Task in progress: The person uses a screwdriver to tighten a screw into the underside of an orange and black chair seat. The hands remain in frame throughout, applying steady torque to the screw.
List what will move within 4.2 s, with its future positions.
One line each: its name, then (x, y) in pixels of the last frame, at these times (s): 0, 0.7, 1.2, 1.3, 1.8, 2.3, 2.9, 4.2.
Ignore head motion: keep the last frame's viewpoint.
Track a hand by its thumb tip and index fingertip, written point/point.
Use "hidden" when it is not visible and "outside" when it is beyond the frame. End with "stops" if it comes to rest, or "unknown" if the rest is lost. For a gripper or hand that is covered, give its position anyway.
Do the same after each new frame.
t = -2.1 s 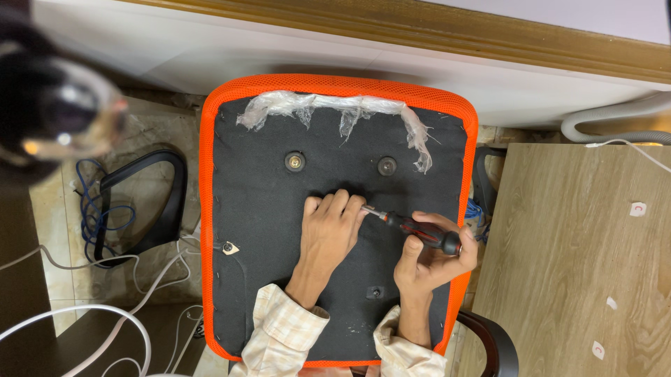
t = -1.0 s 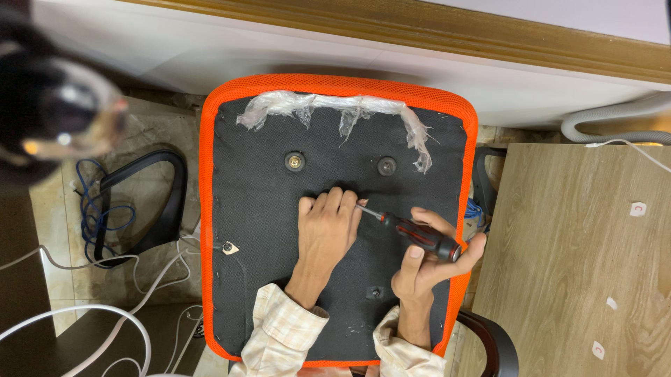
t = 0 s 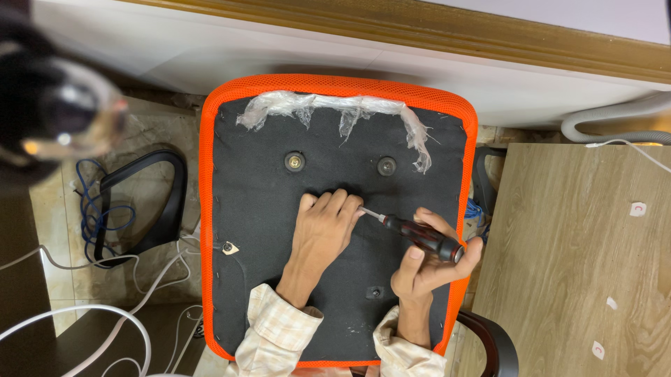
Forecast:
black and red screwdriver: (416, 232) (410, 236) (407, 236) (409, 236) (413, 229) (411, 228) (414, 210) (429, 216)
orange and black chair seat: (335, 220) (335, 220) (334, 220) (334, 220) (334, 219) (334, 220) (336, 213) (350, 213)
left hand: (362, 209)/(357, 203) (358, 203)/(350, 196) (358, 207)/(350, 197) (359, 207)/(352, 197) (359, 207)/(351, 197) (359, 208)/(351, 198) (359, 198)/(349, 189) (381, 207)/(370, 185)
right hand: (417, 244)/(480, 237) (409, 251)/(472, 243) (404, 248)/(457, 247) (408, 250)/(461, 244) (414, 241)/(469, 234) (406, 238)/(463, 236) (421, 221)/(472, 208) (434, 226)/(488, 217)

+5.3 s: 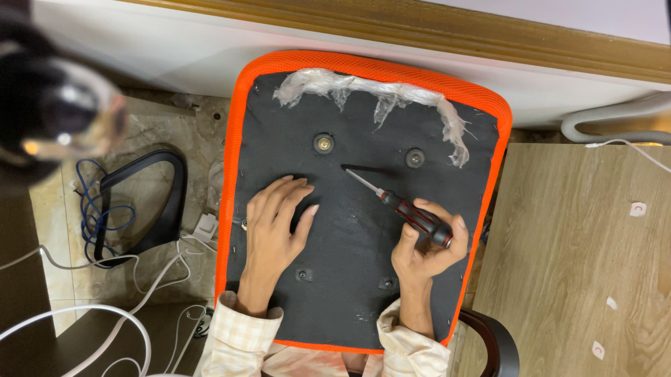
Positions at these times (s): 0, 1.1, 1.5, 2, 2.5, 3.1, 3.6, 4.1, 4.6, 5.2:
black and red screwdriver: (407, 210) (447, 213) (453, 216) (421, 217) (437, 213) (427, 217) (430, 219) (431, 206) (426, 226) (421, 225)
orange and black chair seat: (356, 205) (362, 204) (371, 205) (353, 206) (360, 204) (356, 206) stops
left hand: (315, 206)/(309, 187) (376, 224)/(368, 184) (389, 224)/(383, 182) (366, 221)/(359, 179) (386, 216)/(370, 171) (355, 198)/(366, 179) (358, 200)/(367, 190) stops
right hand: (409, 222)/(460, 216) (460, 228)/(516, 222) (462, 229)/(521, 227) (422, 233)/(473, 220) (448, 227)/(500, 219) (429, 232)/(484, 220) (442, 234)/(498, 220) (444, 215)/(490, 196) (423, 242)/(484, 229) (418, 233)/(474, 228)

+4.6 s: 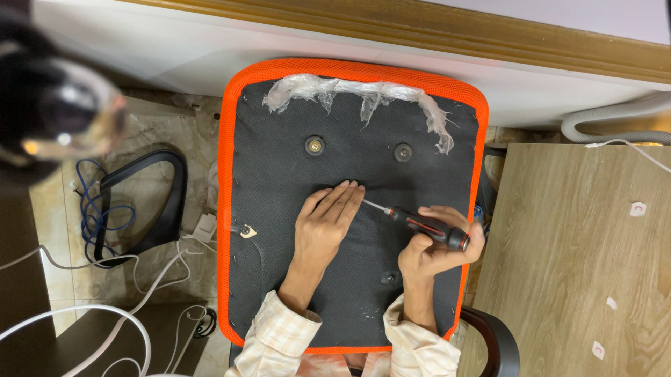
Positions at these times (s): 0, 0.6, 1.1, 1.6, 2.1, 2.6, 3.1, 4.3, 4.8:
black and red screwdriver: (420, 223) (416, 223) (410, 219) (410, 193) (418, 211) (424, 222) (421, 214) stops
right hand: (419, 239)/(478, 226) (413, 231)/(468, 225) (410, 227)/(470, 222) (404, 200)/(461, 185) (423, 222)/(475, 206) (432, 234)/(480, 220) (434, 230)/(481, 212) (421, 225)/(473, 211) (422, 228)/(474, 211)

